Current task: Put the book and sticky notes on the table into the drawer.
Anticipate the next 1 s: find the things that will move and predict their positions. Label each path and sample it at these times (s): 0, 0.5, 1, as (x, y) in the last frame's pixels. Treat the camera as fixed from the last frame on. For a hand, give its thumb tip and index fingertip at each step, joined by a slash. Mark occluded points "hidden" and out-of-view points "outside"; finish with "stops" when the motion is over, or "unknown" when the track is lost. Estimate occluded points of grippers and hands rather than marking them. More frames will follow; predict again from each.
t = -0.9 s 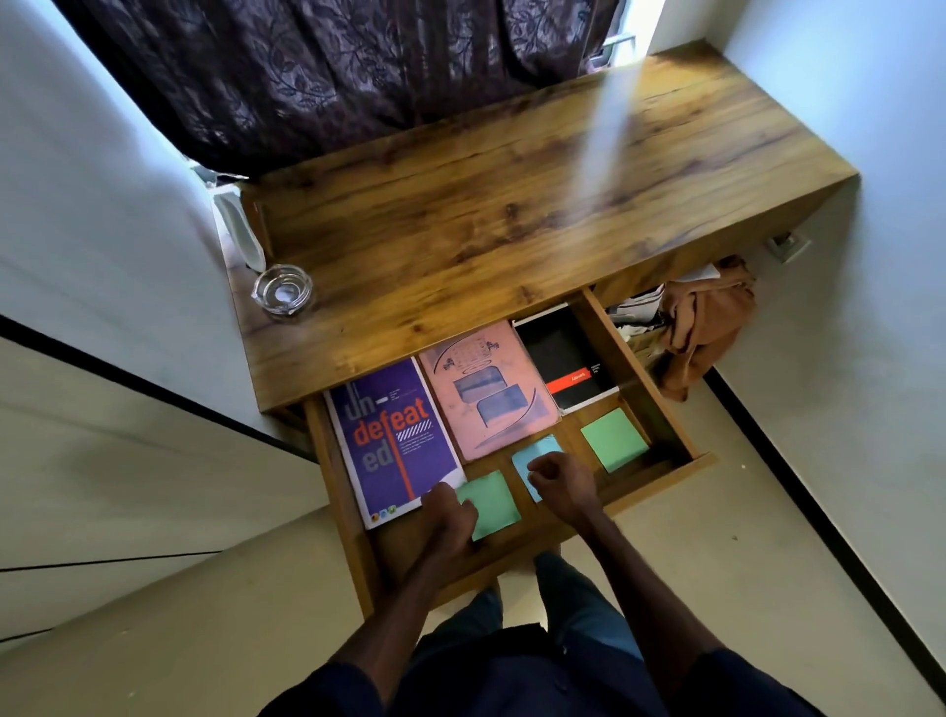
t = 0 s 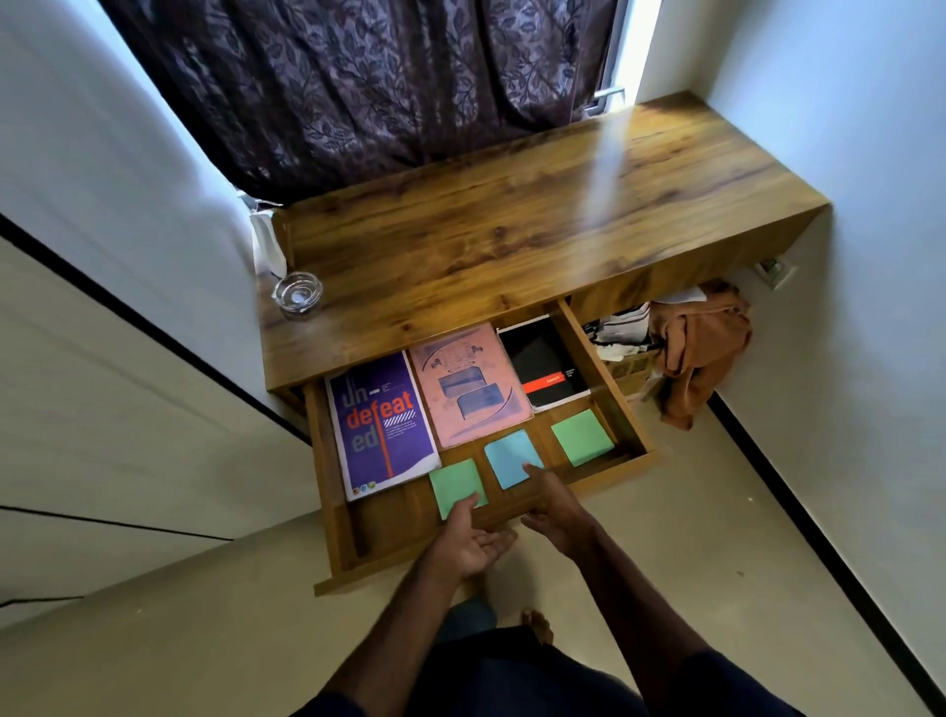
wooden desk drawer: (480, 451) (462, 410) (435, 354)
left hand: (491, 491)/(499, 523) (460, 430)/(468, 452) (431, 346)/(442, 366)
right hand: (525, 468)/(515, 472) (502, 404)/(500, 413) (469, 315)/(467, 334)

